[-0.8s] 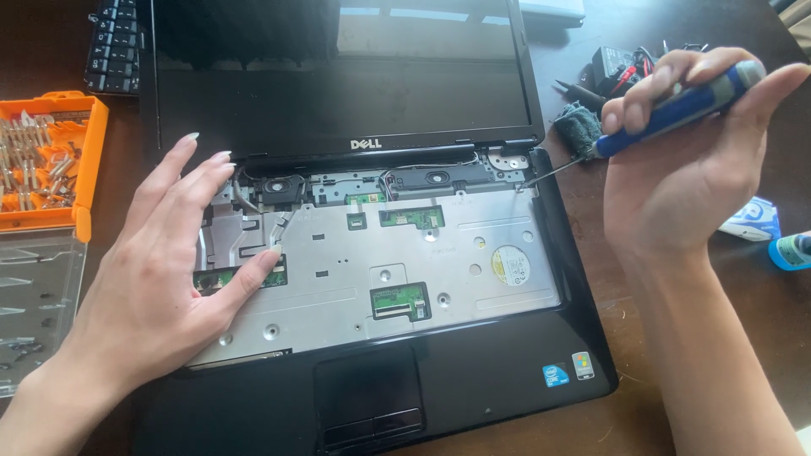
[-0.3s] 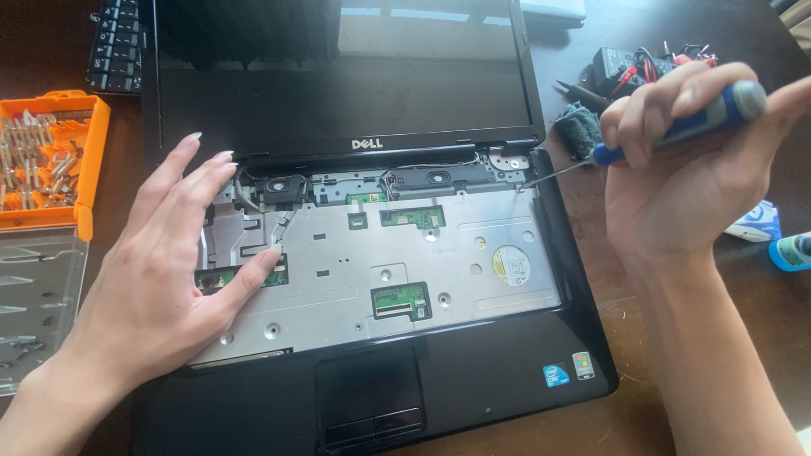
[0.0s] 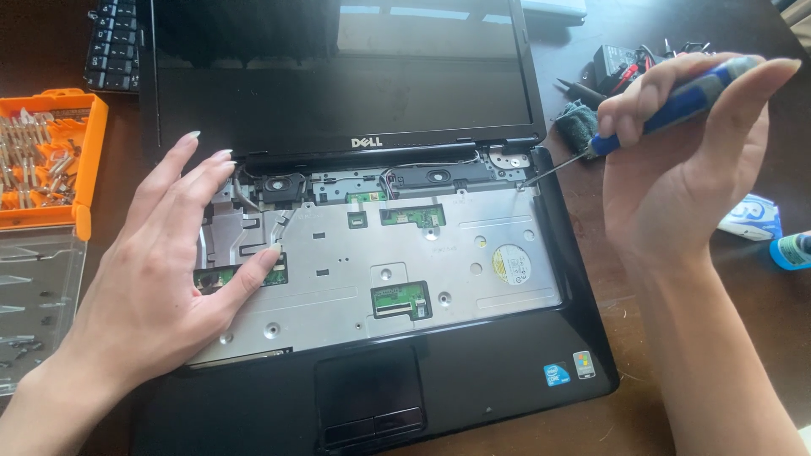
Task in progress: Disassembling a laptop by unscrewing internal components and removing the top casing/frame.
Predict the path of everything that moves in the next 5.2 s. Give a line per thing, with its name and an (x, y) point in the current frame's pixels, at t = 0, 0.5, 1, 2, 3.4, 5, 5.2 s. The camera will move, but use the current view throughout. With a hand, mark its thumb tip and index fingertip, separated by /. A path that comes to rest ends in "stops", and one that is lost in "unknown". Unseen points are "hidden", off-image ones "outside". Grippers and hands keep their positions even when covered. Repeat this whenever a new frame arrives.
blue and grey screwdriver: (646, 124) (642, 128) (647, 130) (644, 127) (643, 128) (636, 158) (604, 170)
small screw: (520, 187) (520, 188) (520, 187) (519, 187) (520, 186) (482, 226) (464, 242)
left hand: (272, 262)/(231, 163) (272, 261)/(232, 164) (271, 261)/(232, 163) (272, 261)/(234, 164) (274, 261)/(238, 171) (363, 271)/(357, 217) (468, 282)/(452, 233)
right hand: (773, 86)/(680, 87) (788, 80)/(671, 84) (798, 92)/(691, 70) (775, 82)/(691, 75) (782, 82)/(700, 69) (770, 97)/(728, 102) (756, 92)/(686, 117)

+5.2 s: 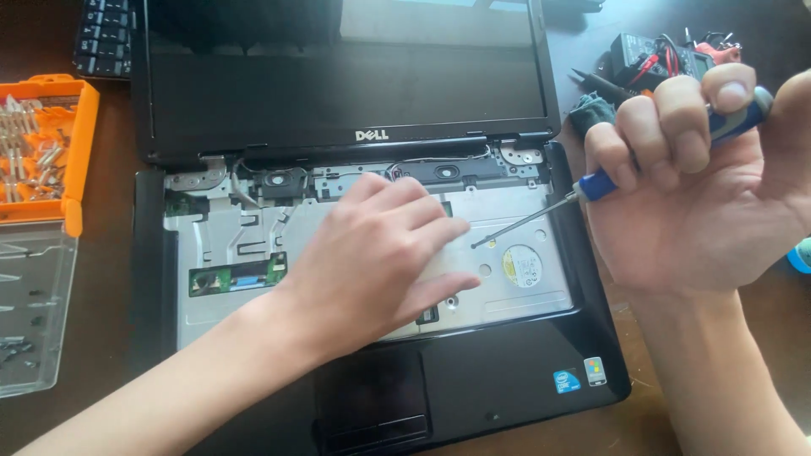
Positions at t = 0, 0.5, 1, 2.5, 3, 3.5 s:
blue and grey screwdriver: (630, 171) (663, 208) (682, 229) (645, 331) hidden hidden
black palmrest casing with silver metal plate: (374, 301) (374, 301) (374, 301) (376, 304) (388, 399) (490, 270)
small screw: (474, 246) (358, 284) (15, 346) hidden hidden hidden
left hand: (476, 285)/(460, 233) (355, 282)/(323, 291) outside (65, 390)/(99, 336) outside outside/(122, 305)

